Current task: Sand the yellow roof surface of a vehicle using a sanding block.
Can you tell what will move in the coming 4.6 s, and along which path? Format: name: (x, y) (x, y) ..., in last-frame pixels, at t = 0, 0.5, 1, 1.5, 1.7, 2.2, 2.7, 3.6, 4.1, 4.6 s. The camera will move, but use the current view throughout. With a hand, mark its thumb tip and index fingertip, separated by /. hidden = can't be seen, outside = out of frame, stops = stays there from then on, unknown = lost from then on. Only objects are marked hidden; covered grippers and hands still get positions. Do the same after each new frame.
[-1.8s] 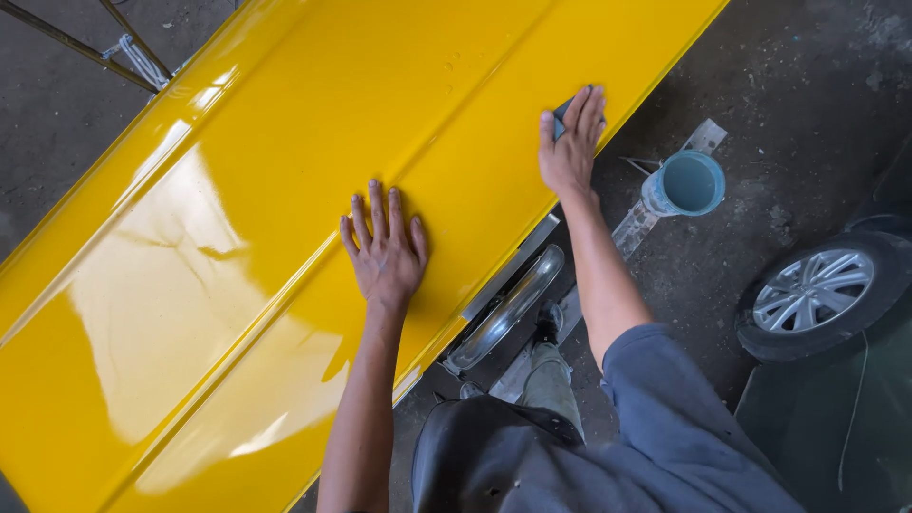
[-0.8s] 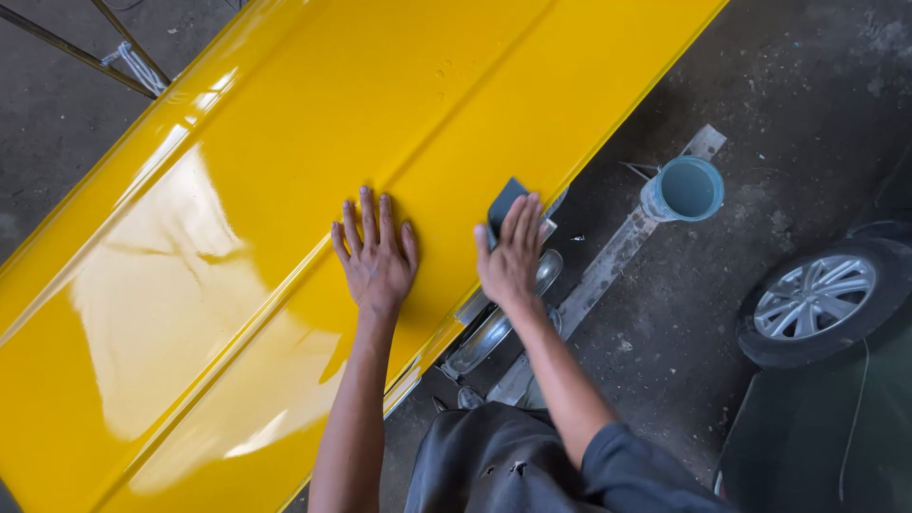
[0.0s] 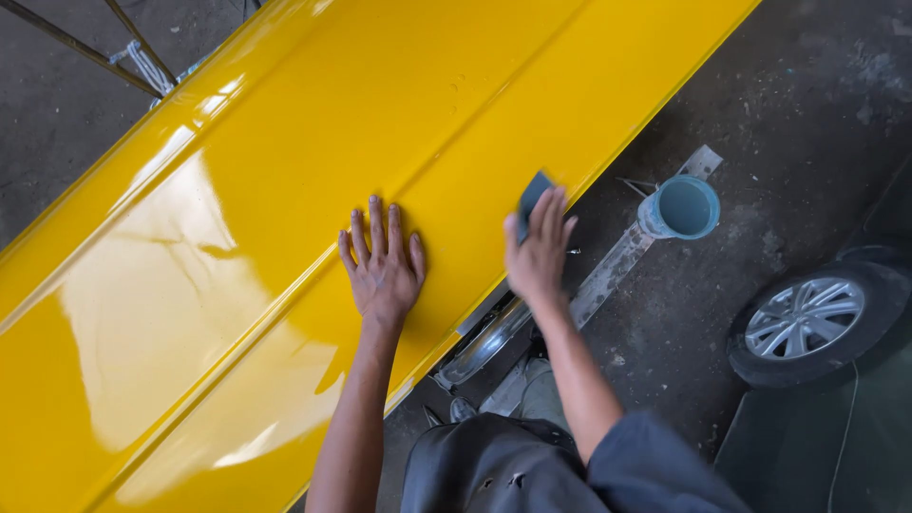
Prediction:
dark blue-gray sanding block: (536, 204) (572, 158) (579, 138) (579, 138) (527, 180) (476, 197) (502, 145) (537, 97) (469, 160) (451, 180)
right hand: (529, 196)/(570, 168) (555, 164)/(598, 134) (557, 151)/(604, 122) (549, 153)/(597, 133) (505, 197)/(549, 164) (470, 206)/(502, 159) (486, 163)/(491, 123) (500, 121)/(531, 82) (451, 165)/(481, 121) (436, 184)/(466, 137)

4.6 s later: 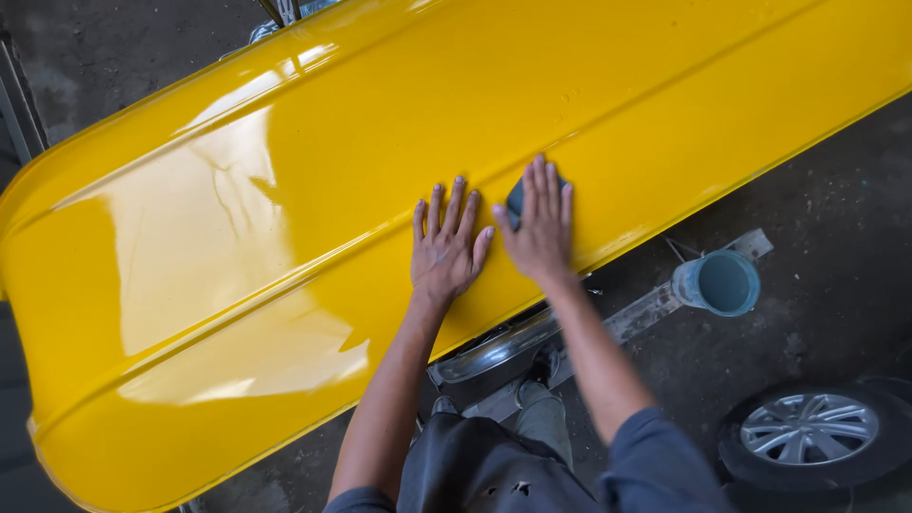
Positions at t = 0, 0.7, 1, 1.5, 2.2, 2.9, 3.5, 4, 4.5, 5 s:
dark blue-gray sanding block: (527, 197) (550, 181) (646, 137) (543, 189) (571, 159) (631, 138) (556, 193) (519, 225) (548, 206) (601, 143)
left hand: (489, 236)/(472, 197) (497, 235)/(471, 195) (497, 237)/(472, 198) (495, 234)/(471, 195) (482, 227)/(472, 193) (475, 224)/(468, 192) (477, 222)/(468, 193) (475, 224)/(465, 194) (476, 218)/(468, 187) (478, 211)/(468, 182)
right hand: (512, 196)/(554, 159) (538, 173)/(591, 142) (596, 137)/(650, 114) (538, 180)/(582, 145) (531, 167)/(574, 136) (598, 144)/(641, 110) (535, 196)/(578, 160) (505, 226)/(538, 181) (535, 198)/(575, 156) (563, 151)/(606, 111)

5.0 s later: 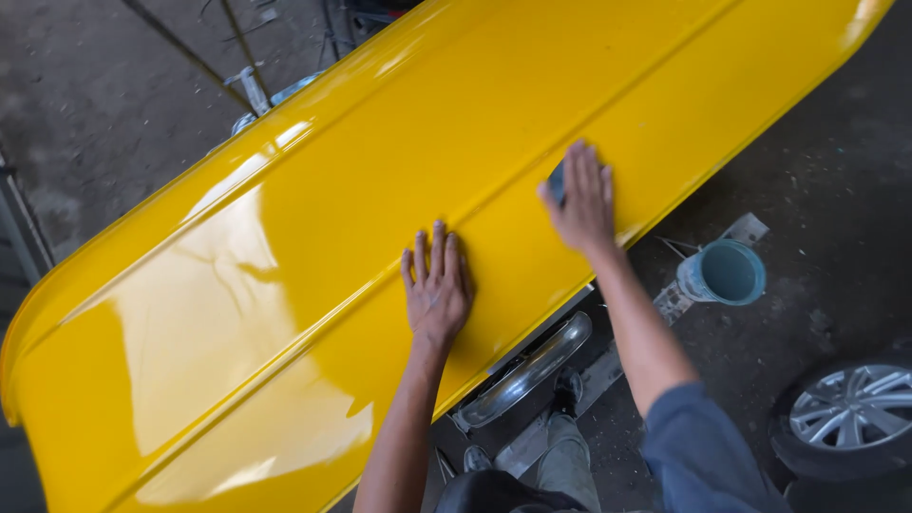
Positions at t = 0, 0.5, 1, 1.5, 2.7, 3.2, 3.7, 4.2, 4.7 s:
dark blue-gray sanding block: (566, 181) (599, 159) (582, 205) (534, 270) (570, 232) (546, 248) (558, 245) (615, 205) (660, 166)
right hand: (532, 194)/(565, 152) (557, 169)/(600, 138) (547, 215)/(595, 189) (526, 253)/(575, 226) (547, 226)/(597, 204) (534, 240)/(573, 217) (547, 240)/(597, 225) (590, 209)/(638, 196) (629, 171)/(678, 163)

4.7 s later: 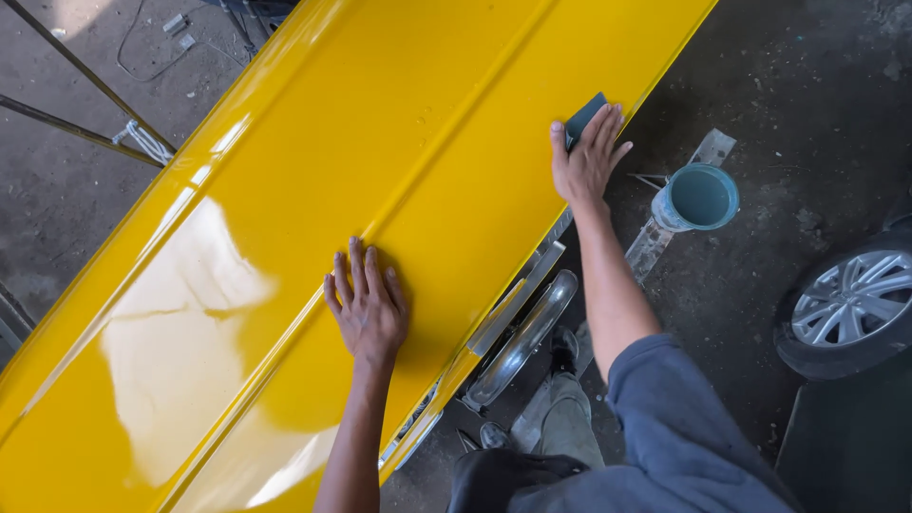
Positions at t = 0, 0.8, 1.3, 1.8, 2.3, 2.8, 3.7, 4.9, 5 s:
dark blue-gray sanding block: (586, 121) (607, 102) (577, 110) (568, 94) (549, 93) (473, 161) (449, 201) (546, 130) (501, 188)
right hand: (550, 135)/(607, 113) (570, 122)/(619, 94) (536, 143)/(575, 102) (521, 131)/(556, 85) (510, 121)/(550, 79) (457, 180)/(487, 130) (436, 218)/(461, 168) (506, 160)/(552, 123) (474, 211)/(518, 171)

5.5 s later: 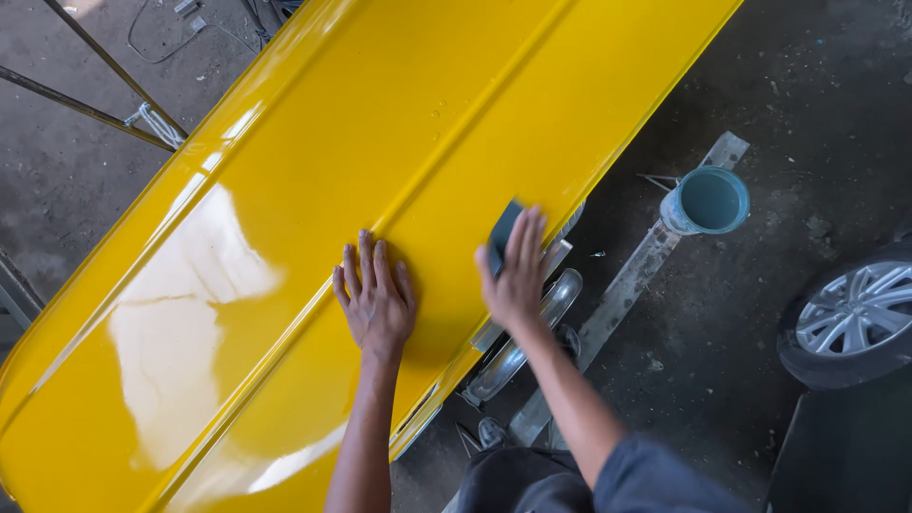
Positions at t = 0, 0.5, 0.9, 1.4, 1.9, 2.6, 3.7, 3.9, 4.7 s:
dark blue-gray sanding block: (506, 235) (525, 226) (522, 216) (510, 235) (517, 228) (634, 106) (653, 84) outside outside
left hand: (399, 266)/(379, 243) (402, 265)/(382, 241) (402, 266)/(382, 242) (401, 263)/(382, 240) (406, 264)/(387, 241) (412, 261)/(388, 239) (588, 120)/(573, 74) (596, 113)/(579, 71) (704, 18)/outside
right hand: (495, 232)/(542, 194) (509, 222)/(558, 187) (503, 222)/(552, 186) (496, 237)/(539, 195) (510, 230)/(551, 187) (600, 122)/(650, 98) (635, 93)/(681, 60) outside outside

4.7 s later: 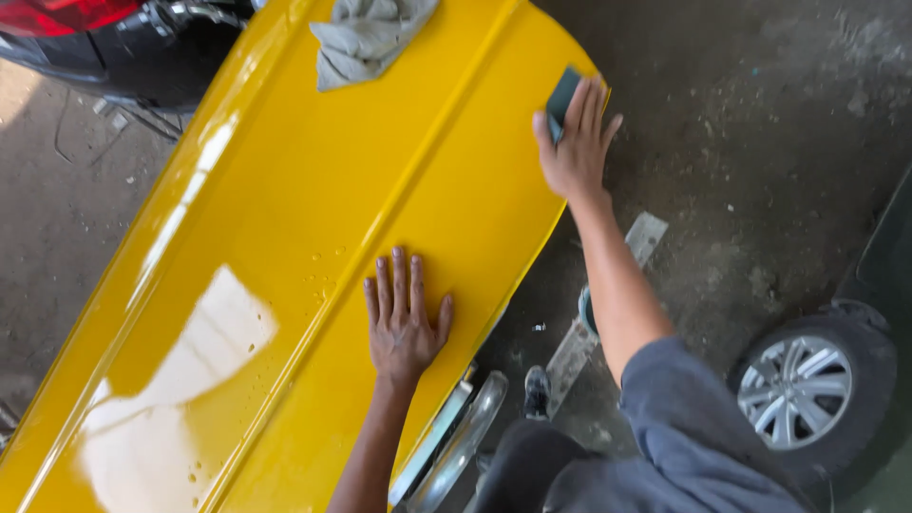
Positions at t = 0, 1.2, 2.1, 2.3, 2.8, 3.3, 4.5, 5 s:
dark blue-gray sanding block: (564, 103) (532, 184) (457, 286) (474, 197) (362, 353) (322, 405) (362, 350) (353, 357)
left hand: (445, 296)/(412, 256) (447, 293)/(416, 254) (321, 449)/(265, 455) (318, 453)/(263, 458) (315, 454)/(264, 455) (317, 459)/(272, 459) (281, 497)/outside (283, 495)/outside
right hand: (531, 134)/(582, 93) (512, 195)/(559, 154) (455, 309)/(473, 241) (445, 238)/(480, 180) (357, 394)/(338, 355) (341, 416)/(305, 391) (376, 382)/(330, 367) (375, 379)/(330, 371)

